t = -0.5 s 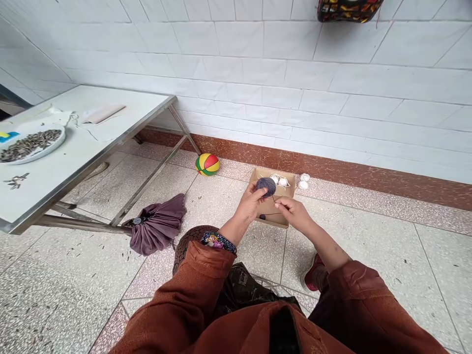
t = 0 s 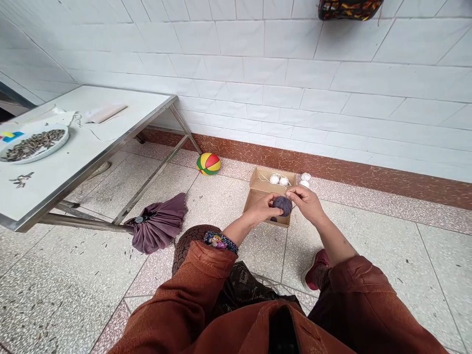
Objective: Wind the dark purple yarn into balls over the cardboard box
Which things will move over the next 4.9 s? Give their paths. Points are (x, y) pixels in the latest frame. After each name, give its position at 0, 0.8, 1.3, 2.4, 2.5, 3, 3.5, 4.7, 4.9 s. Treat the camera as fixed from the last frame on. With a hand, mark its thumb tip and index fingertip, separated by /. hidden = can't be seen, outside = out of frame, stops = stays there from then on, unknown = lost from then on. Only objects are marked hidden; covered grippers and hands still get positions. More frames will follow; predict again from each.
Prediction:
large dark purple yarn ball: (282, 206) (274, 198) (278, 195) (278, 203) (277, 202) (270, 193) (286, 210) (281, 207) (285, 209)
left hand: (283, 212)/(283, 200) (280, 203)/(276, 193) (278, 201)/(279, 189) (274, 204)/(284, 191) (273, 202)/(282, 191) (273, 196)/(267, 190) (286, 213)/(286, 202) (283, 214)/(284, 198) (281, 212)/(285, 192)
right hand: (287, 193)/(286, 197) (282, 198)/(280, 202) (284, 199)/(280, 201) (284, 198)/(282, 203) (284, 198)/(281, 203) (278, 206)/(278, 210) (288, 194)/(289, 199) (287, 194)/(288, 200) (284, 195)/(286, 200)

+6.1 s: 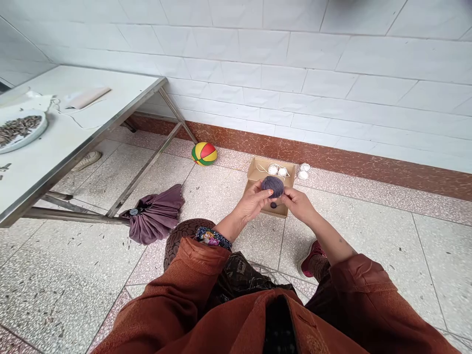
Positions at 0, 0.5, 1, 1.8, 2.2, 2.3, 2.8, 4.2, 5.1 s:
large dark purple yarn ball: (272, 187) (282, 205) (267, 188) (272, 192) (272, 194) (274, 195) (282, 204) (281, 200) (284, 205)
left hand: (273, 192)/(274, 181) (283, 209)/(283, 187) (272, 190)/(271, 184) (275, 194)/(274, 186) (277, 192)/(274, 189) (278, 194)/(276, 189) (285, 209)/(285, 184) (281, 206)/(284, 188) (283, 213)/(286, 187)
right hand: (278, 196)/(278, 201) (284, 188)/(285, 192) (276, 201)/(277, 205) (281, 195)/(281, 198) (279, 200)/(278, 205) (280, 199)/(280, 203) (286, 185)/(286, 189) (283, 190)/(283, 196) (283, 189)/(283, 194)

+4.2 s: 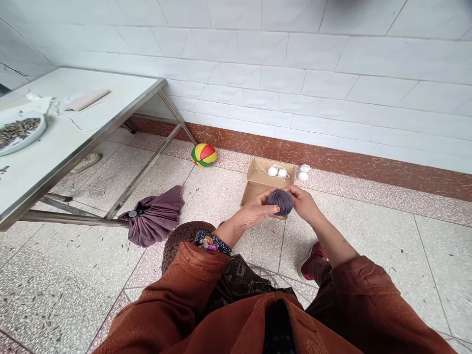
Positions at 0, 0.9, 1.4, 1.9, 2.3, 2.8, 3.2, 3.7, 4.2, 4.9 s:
large dark purple yarn ball: (280, 203) (283, 207) (264, 196) (270, 222) (255, 216) (260, 248) (255, 235) (258, 246) (249, 227) (261, 252)
left hand: (280, 209)/(284, 191) (283, 216)/(285, 189) (272, 202)/(268, 189) (267, 230)/(275, 207) (260, 226)/(259, 208) (259, 258)/(263, 224) (256, 244)/(258, 222) (261, 259)/(264, 234) (252, 236)/(250, 216) (257, 266)/(264, 230)
right hand: (282, 193)/(283, 198) (283, 192)/(283, 196) (273, 209)/(272, 210) unknown

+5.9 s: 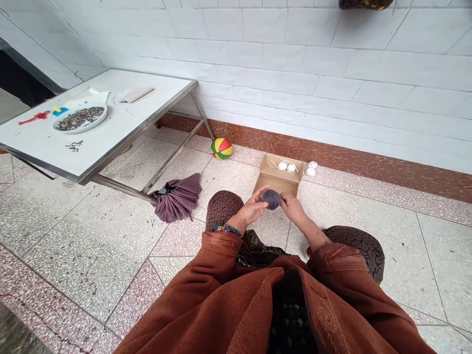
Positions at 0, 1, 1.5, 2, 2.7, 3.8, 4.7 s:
large dark purple yarn ball: (271, 200) (276, 207) (266, 198) (276, 212) (277, 209) (275, 191) (276, 193)
left hand: (269, 205)/(270, 187) (275, 215)/(278, 194) (270, 203)/(269, 190) (277, 217)/(280, 206) (273, 212)/(278, 198) (275, 193)/(278, 180) (276, 197)/(279, 184)
right hand: (278, 199)/(275, 202) (281, 196)/(278, 198) (270, 213)/(270, 216) (274, 201)/(275, 205) (280, 201)/(277, 203) (276, 179)/(276, 182) (278, 180)/(277, 184)

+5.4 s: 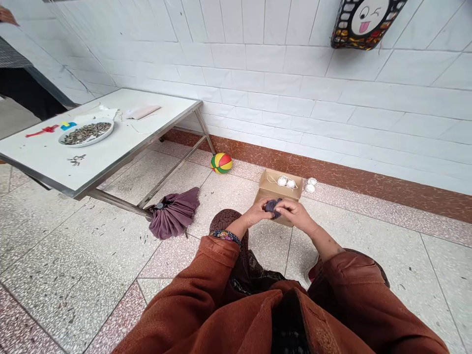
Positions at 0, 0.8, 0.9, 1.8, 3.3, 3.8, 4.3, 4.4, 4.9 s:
left hand: (275, 217)/(277, 202) (272, 212)/(271, 196) (275, 218)/(275, 200) (272, 211)/(270, 195) (269, 206)/(272, 193) (276, 219)/(280, 201) (269, 206)/(268, 195) (272, 211)/(271, 197) (270, 208)/(275, 195)
right hand: (275, 209)/(274, 212) (271, 215)/(271, 218) (276, 209)/(275, 211) (273, 213)/(271, 215) (276, 212)/(275, 215) (281, 198)/(280, 201) (269, 219)/(269, 222) (271, 216)/(271, 219) (277, 208)/(277, 212)

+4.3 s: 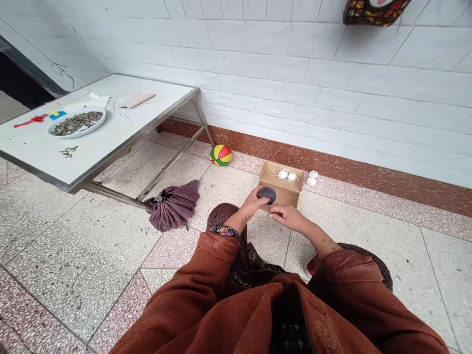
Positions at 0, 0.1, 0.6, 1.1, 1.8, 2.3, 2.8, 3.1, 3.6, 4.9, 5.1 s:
large dark purple yarn ball: (267, 196) (269, 198) (272, 198) (275, 208) (268, 197) (274, 203) (268, 200) (278, 208) (269, 197) (277, 209) (278, 209)
left hand: (270, 200)/(269, 189) (273, 205)/(272, 192) (271, 203)/(276, 190) (275, 214)/(278, 193) (271, 202)/(268, 191) (272, 206)/(278, 190) (273, 209)/(272, 194) (274, 213)/(281, 194) (272, 200)/(269, 192) (278, 211)/(280, 196) (276, 209)/(282, 198)
right hand: (270, 214)/(270, 217) (272, 212)/(272, 214) (279, 202)/(278, 206) (281, 196)/(280, 200) (272, 210)/(273, 214) (281, 199)/(279, 203) (274, 207)/(274, 211) (281, 197)/(280, 202) (273, 209)/(272, 212) (278, 200)/(277, 203) (280, 197)/(280, 201)

